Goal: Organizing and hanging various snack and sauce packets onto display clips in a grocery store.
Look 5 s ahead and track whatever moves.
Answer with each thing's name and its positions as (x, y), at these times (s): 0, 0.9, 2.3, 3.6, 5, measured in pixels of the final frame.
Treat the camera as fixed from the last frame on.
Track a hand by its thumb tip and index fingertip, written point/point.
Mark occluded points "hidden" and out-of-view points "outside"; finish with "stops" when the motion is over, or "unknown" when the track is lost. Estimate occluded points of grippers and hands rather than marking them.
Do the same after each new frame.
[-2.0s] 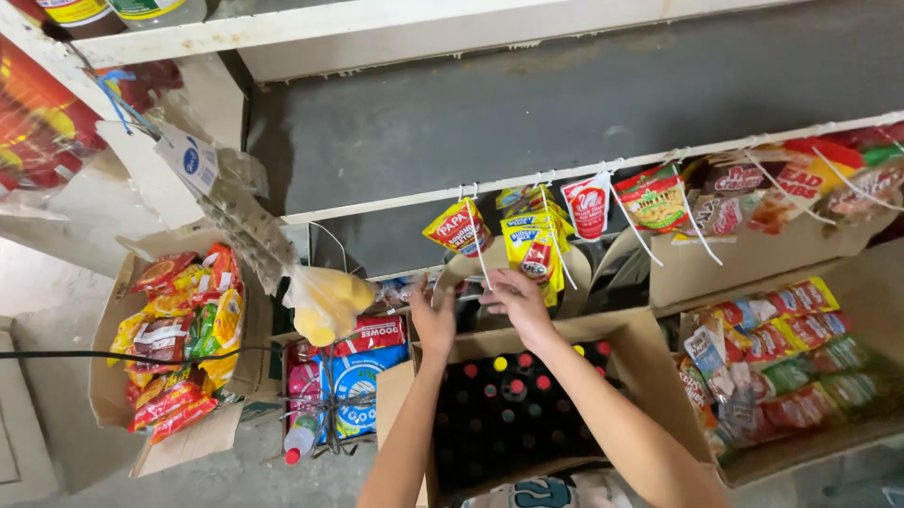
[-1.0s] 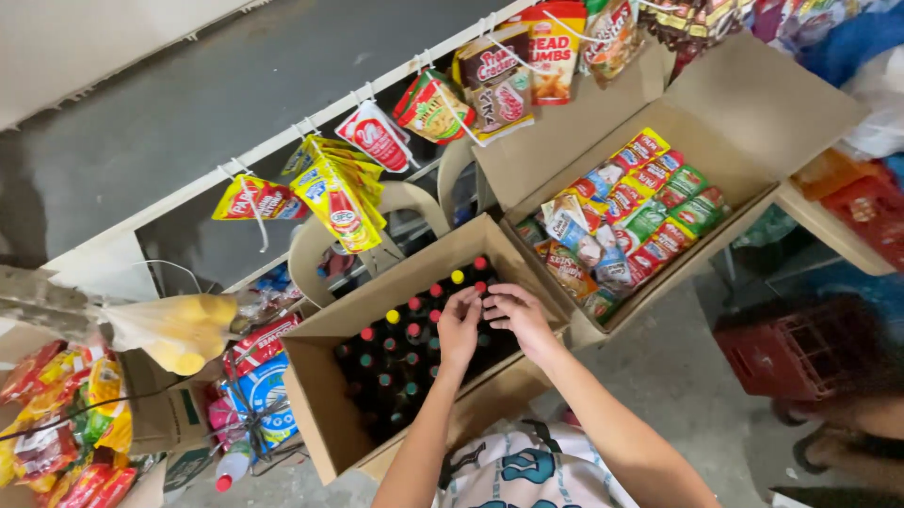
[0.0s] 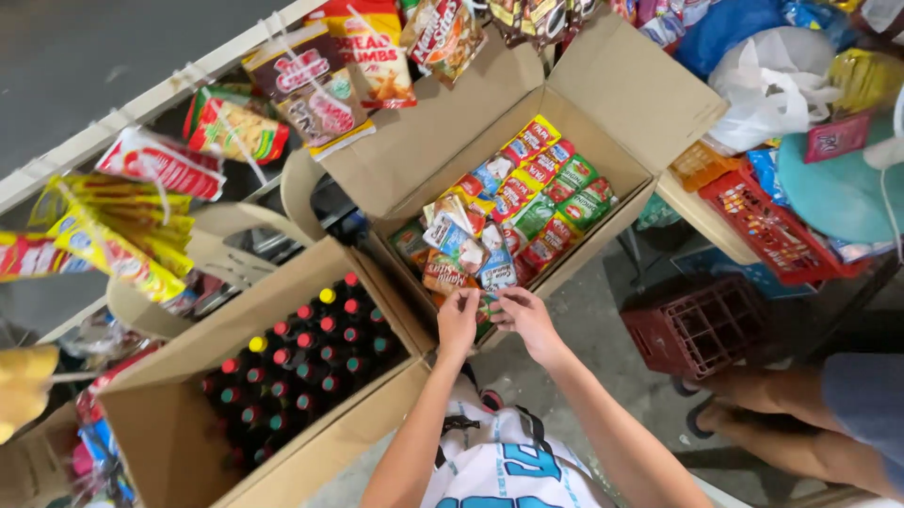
red and yellow Papa banana ketchup pouch: (548, 244) (548, 244) (531, 202) (362, 344) (66, 348)
left hand: (476, 292)/(479, 295) (524, 240)/(520, 244) (520, 219)/(516, 216) (408, 371)/(389, 359) outside/(14, 324)
right hand: (504, 298)/(496, 293) (558, 214)/(555, 212) (543, 181)/(552, 183) (359, 302)/(349, 315) (57, 294)/(55, 313)

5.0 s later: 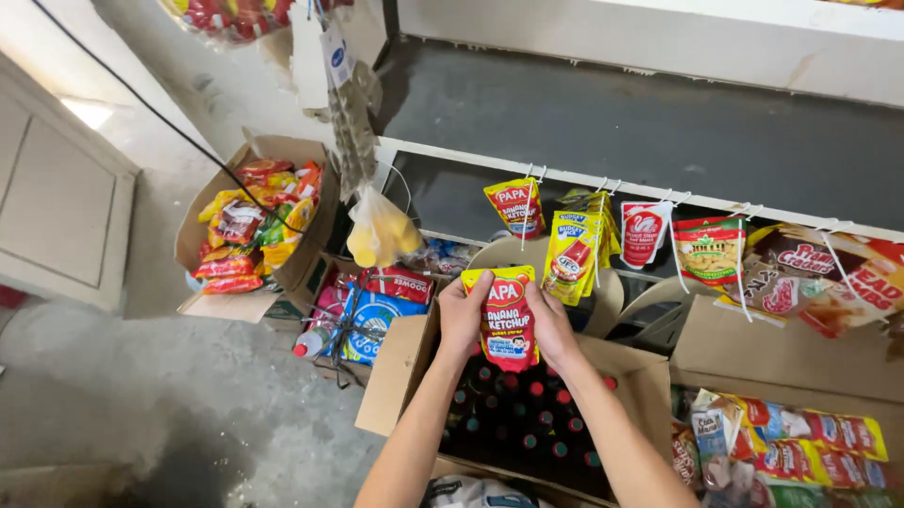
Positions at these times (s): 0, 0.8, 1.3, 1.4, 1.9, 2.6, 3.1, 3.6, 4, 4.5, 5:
red and yellow Papa banana ketchup pouch: (507, 319) (492, 302) (488, 294) (489, 289) (494, 278) (506, 223) (512, 200) (497, 196) stops
left hand: (488, 275)/(495, 274) (478, 253)/(487, 258) (474, 244)/(481, 247) (475, 240)/(483, 240) (477, 238)/(487, 238) (490, 195)/(483, 194) (497, 179)/(487, 180) (481, 240)/(474, 232) (500, 335)/(508, 329) (535, 415)/(556, 409) outside
right hand: (532, 284)/(509, 284) (523, 269)/(502, 267) (522, 251)/(506, 256) (523, 248)/(506, 252) (520, 245)/(502, 252) (527, 202)/(511, 226) (533, 175)/(515, 197) (524, 230)/(504, 243) (546, 343)/(524, 350) (579, 443)/(550, 438) outside

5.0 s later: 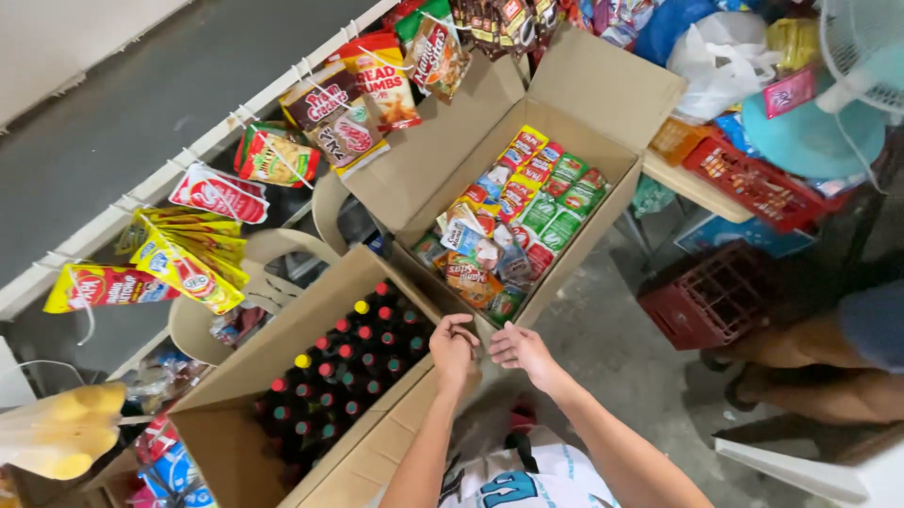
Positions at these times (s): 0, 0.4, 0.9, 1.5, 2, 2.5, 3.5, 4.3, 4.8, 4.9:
red and yellow Papa banana ketchup pouch: (514, 199) (514, 199) (514, 199) (514, 199) (514, 199) (526, 186) (494, 226) (305, 353) (243, 326) (245, 330)
left hand: (460, 338)/(470, 318) (517, 311)/(527, 295) (521, 253)/(531, 239) (527, 212)/(529, 209) (519, 197)/(518, 186) (526, 196)/(510, 181) (525, 241)/(494, 223) (369, 340)/(337, 341) (264, 329)/(255, 322) (255, 324)/(248, 319)
right hand: (507, 323)/(493, 339) (576, 314)/(559, 327) (590, 250)/(575, 265) (565, 198)/(554, 213) (542, 191)/(538, 200) (534, 175)/(529, 180) (479, 187)/(475, 201) (351, 326)/(339, 326) (293, 339)/(270, 314) (295, 342)/(269, 312)

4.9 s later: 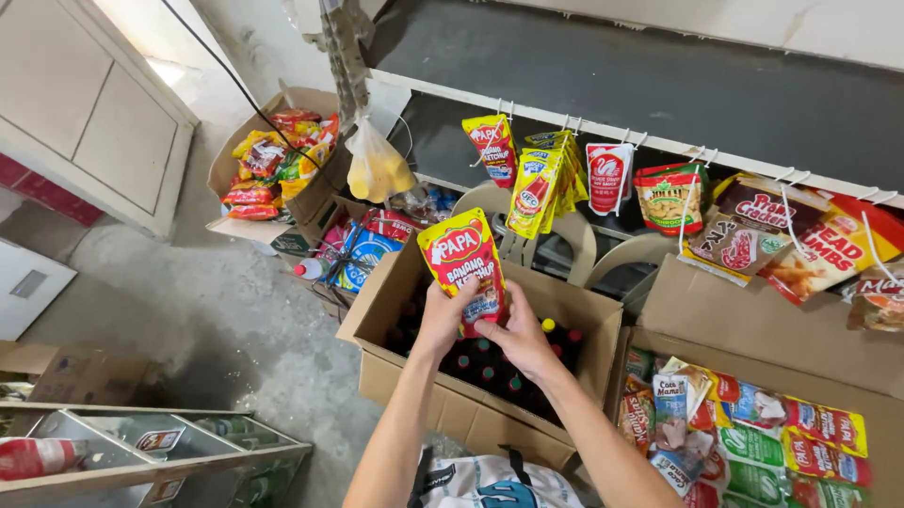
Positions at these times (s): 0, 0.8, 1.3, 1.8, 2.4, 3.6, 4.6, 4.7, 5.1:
red and yellow Papa banana ketchup pouch: (465, 271) (466, 236) (446, 214) (453, 209) (483, 141) (473, 151) stops
left hand: (474, 280)/(475, 268) (466, 220)/(470, 214) (440, 169)/(448, 171) (444, 161)/(453, 164) (473, 130)/(468, 133) (463, 229)/(465, 235) (582, 400)/(586, 403) (608, 431)/(611, 435) outside
right hand: (474, 323)/(489, 281) (458, 275)/(459, 270) (472, 175)/(469, 179) (477, 166)/(475, 174) (490, 131)/(497, 132) (475, 226)/(474, 218) (605, 450)/(606, 430) (637, 484)/(636, 462) outside

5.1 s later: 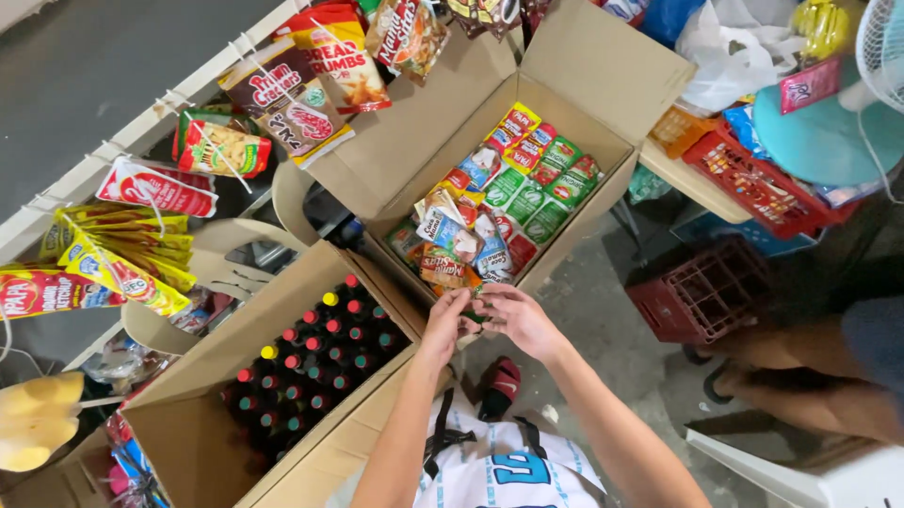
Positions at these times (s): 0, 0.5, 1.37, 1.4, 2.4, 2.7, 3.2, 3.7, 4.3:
red and yellow Papa banana ketchup pouch: (530, 148) (530, 148) (530, 148) (530, 148) (528, 152) (532, 129) (557, 149) (581, 137) (571, 131)
left hand: (463, 293)/(469, 294) (520, 265)/(522, 263) (529, 197)/(531, 201) (531, 194)/(533, 198) (523, 163)/(518, 173) (524, 138)/(523, 142) (542, 142)/(536, 140) (559, 107)/(555, 113) (583, 90)/(576, 88)
right hand: (496, 297)/(485, 288) (546, 263)/(534, 253) (564, 169)/(558, 169) (564, 166)/(558, 165) (558, 165)/(551, 169) (560, 170)/(552, 174) (570, 144)/(571, 107) (599, 160)/(571, 153) (588, 157)/(571, 154)

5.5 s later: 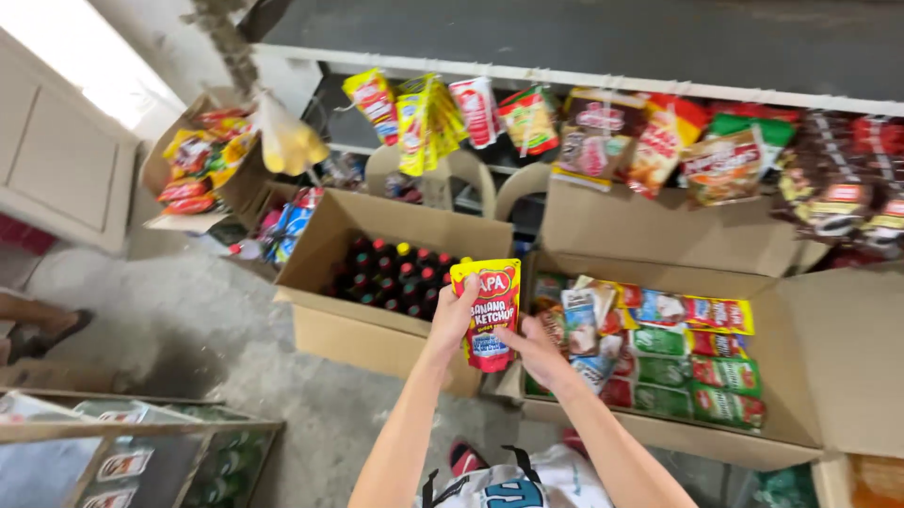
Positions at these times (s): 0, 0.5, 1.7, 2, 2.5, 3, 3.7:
red and yellow Papa banana ketchup pouch: (489, 313) (432, 290) (375, 152) (352, 124) (342, 110) (355, 108) (367, 76)
left hand: (474, 277)/(490, 279) (414, 252)/(431, 258) (357, 135)/(361, 132) (339, 100)/(342, 102) (332, 83)/(335, 88) (347, 80)/(350, 84) (360, 40)/(357, 50)
right hand: (496, 330)/(489, 315) (460, 254)/(459, 250) (392, 145)/(392, 149) (372, 118)/(374, 121) (365, 98)/(366, 102) (376, 94)/(377, 100) (381, 59)/(381, 58)

